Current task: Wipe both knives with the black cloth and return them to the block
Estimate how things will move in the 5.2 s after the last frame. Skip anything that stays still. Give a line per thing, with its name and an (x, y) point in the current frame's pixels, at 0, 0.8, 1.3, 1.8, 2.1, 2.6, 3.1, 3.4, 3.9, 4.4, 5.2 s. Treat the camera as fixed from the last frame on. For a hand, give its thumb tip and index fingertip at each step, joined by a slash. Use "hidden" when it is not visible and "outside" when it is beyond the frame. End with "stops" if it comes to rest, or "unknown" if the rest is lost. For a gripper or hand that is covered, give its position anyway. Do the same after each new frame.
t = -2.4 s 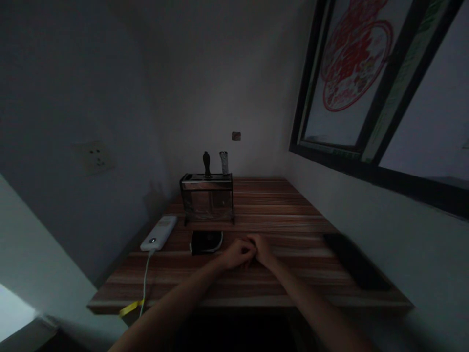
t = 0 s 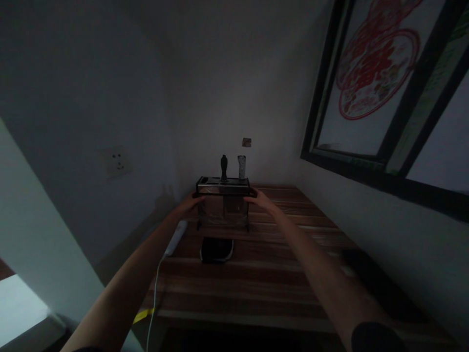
knife block with black frame: (224, 203) (265, 208) (263, 212) stops
black cloth with white edging: (217, 249) (217, 249) (217, 249) (217, 249) (217, 249) (217, 249) (216, 249) (227, 255) (264, 250) stops
black-handled sharpening steel: (224, 179) (265, 183) (265, 188) stops
left hand: (206, 197)/(207, 193) (245, 204)/(243, 194) (244, 207)/(242, 196) (243, 208)/(239, 196) (227, 203)/(227, 198) (216, 239)/(218, 236) (213, 248)/(216, 242) (222, 250)/(221, 245) (259, 241)/(259, 238) (261, 248)/(258, 238) (261, 246)/(260, 240)
right hand: (244, 198)/(243, 187) (287, 202)/(285, 191) (286, 208)/(284, 197) (287, 211)/(285, 201) (308, 207)/(307, 206) (231, 248)/(227, 242) (225, 254)/(221, 239) (234, 254)/(233, 247) (273, 241)/(271, 237) (269, 242)/(268, 239) (268, 242)/(267, 241)

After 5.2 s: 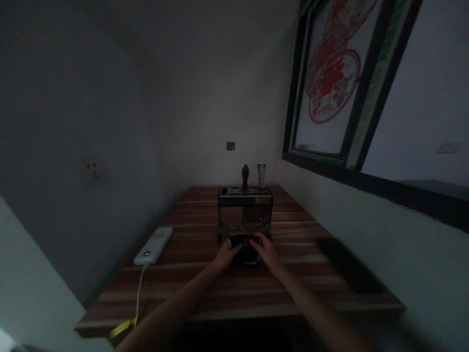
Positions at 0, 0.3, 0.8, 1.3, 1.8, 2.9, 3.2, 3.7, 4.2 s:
black cloth with white edging: (245, 249) (245, 248) (247, 247) (247, 247) (247, 248) (246, 249) (245, 248) (247, 246) (256, 235)
black-handled sharpening steel: (245, 190) (245, 190) (245, 190) (246, 190) (247, 189) (241, 167) (242, 165) (232, 122) (231, 190)
left hand: (244, 244)/(244, 238) (238, 240)/(238, 233) (233, 205)/(233, 200) (255, 182)/(257, 172) (248, 186)/(255, 191) (245, 148)/(238, 153) (246, 146)/(240, 151) (223, 102)/(210, 105) (234, 215)/(223, 230)
right hand: (251, 239)/(251, 238) (254, 237)/(253, 235) (254, 237)/(252, 234) (254, 236)/(253, 232) (254, 237)/(252, 235) (252, 237)/(251, 234) (253, 237)/(251, 235) (254, 236)/(253, 233) (266, 225)/(266, 221)

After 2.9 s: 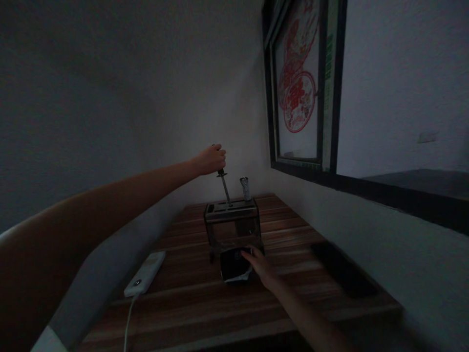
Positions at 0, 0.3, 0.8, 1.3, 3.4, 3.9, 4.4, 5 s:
black cloth with white edging: (236, 265) (236, 264) (238, 262) (246, 249) (236, 255) (240, 255) (242, 250) (264, 233)
black-handled sharpening steel: (224, 183) (225, 181) (210, 144) (216, 206) (247, 242) (250, 242) (253, 241) (251, 252)
left hand: (225, 166)/(219, 171) (226, 163)/(221, 169) (196, 130)/(187, 133) (218, 232)/(210, 248) (240, 273)/(241, 275) (240, 274)/(242, 276) (239, 271)/(242, 273) (240, 273)/(239, 280)
right hand: (242, 252)/(242, 249) (243, 252)/(243, 249) (244, 250)/(245, 247) (254, 237)/(255, 233) (235, 269)/(236, 249) (235, 260)/(236, 251) (238, 255)/(239, 248) (262, 231)/(262, 227)

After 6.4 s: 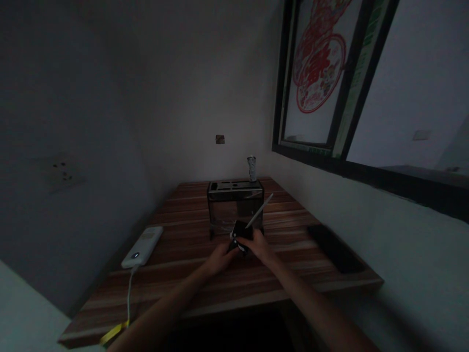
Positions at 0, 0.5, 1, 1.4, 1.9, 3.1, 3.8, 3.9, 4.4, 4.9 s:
black cloth with white edging: (242, 234) (247, 229) (268, 217) (284, 213) (265, 219) (251, 228) (278, 215) (280, 215) (258, 223) (242, 236)
black-handled sharpening steel: (250, 224) (253, 221) (251, 231) (253, 236) (251, 231) (247, 230) (250, 235) (250, 236) (247, 233) (249, 230)
right hand: (237, 239)/(238, 232) (242, 231)/(243, 226) (266, 213)/(265, 210) (287, 209)/(286, 206) (265, 215)/(263, 211) (246, 229)/(247, 223) (280, 210)/(281, 208) (282, 210)/(283, 208) (255, 221)/(255, 218) (237, 242)/(238, 235)

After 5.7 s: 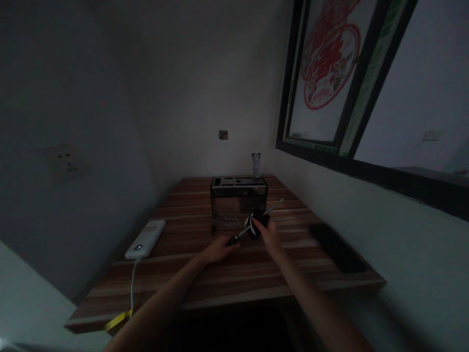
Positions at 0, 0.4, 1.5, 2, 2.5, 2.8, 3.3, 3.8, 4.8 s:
black cloth with white edging: (257, 222) (277, 213) (243, 233) (244, 233) (255, 223) (270, 216) (286, 211) (255, 223) (246, 231)
right hand: (254, 220)/(253, 217) (278, 209)/(277, 207) (238, 239)/(238, 231) (239, 237)/(241, 229) (251, 223)/(251, 219) (268, 212)/(267, 208) (290, 207)/(287, 205) (251, 223)/(250, 220) (240, 233)/(241, 227)

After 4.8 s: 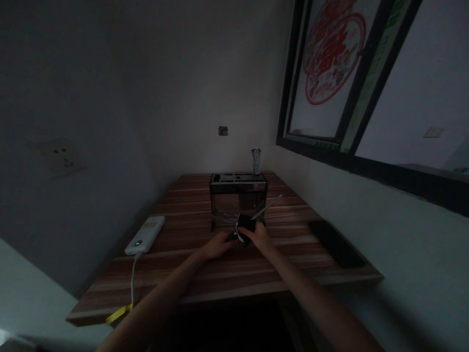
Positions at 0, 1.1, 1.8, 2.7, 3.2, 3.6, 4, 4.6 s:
black cloth with white edging: (245, 227) hidden (245, 227) (246, 228) (263, 216) (283, 210) (284, 209) (248, 226)

